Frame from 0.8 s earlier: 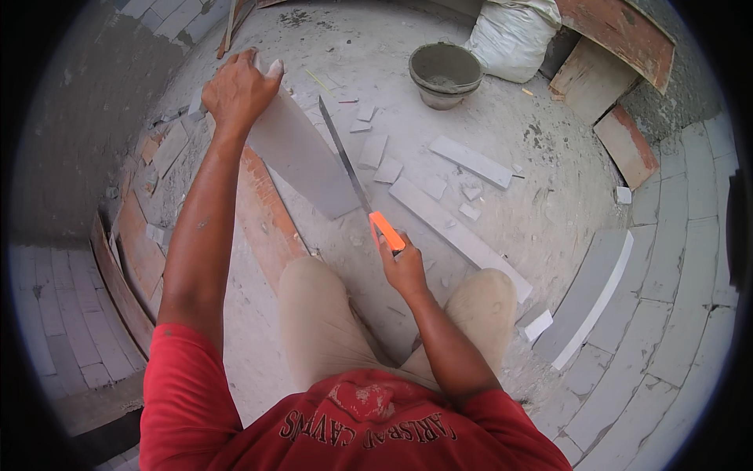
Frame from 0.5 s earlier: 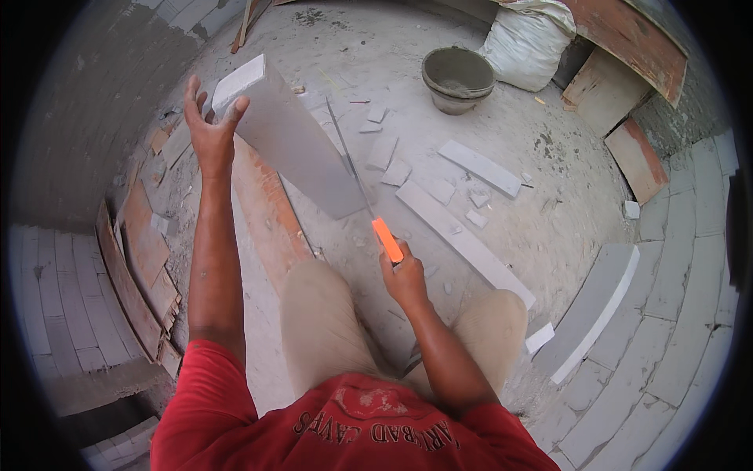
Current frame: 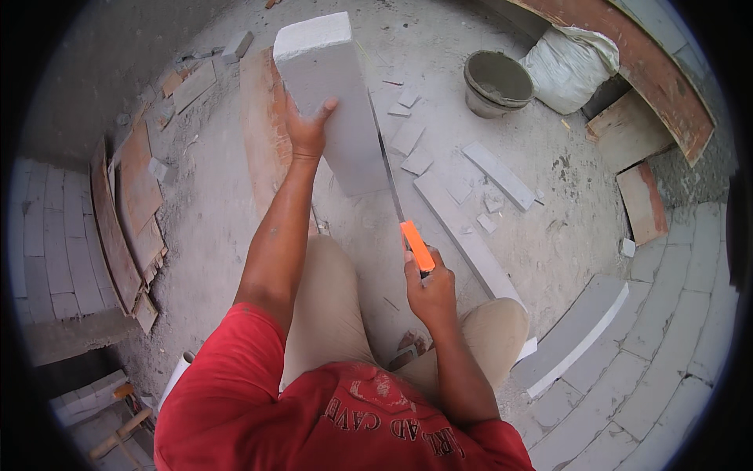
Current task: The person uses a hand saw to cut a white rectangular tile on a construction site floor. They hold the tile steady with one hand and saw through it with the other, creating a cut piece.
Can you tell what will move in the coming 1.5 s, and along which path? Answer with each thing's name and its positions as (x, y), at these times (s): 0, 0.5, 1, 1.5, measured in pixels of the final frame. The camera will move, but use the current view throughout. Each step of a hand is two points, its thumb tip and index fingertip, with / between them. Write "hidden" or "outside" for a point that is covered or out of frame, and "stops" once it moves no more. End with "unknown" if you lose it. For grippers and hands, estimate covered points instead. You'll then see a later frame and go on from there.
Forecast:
hand saw with orange handle: (395, 198) (401, 220) (393, 191) (399, 213)
left hand: (338, 100)/(308, 79) (350, 94)/(315, 82) (331, 87)/(305, 73) (374, 43)/(347, 3)
right hand: (407, 261)/(418, 247) (417, 270)/(423, 261) (400, 228)/(411, 218) (404, 263)/(414, 255)

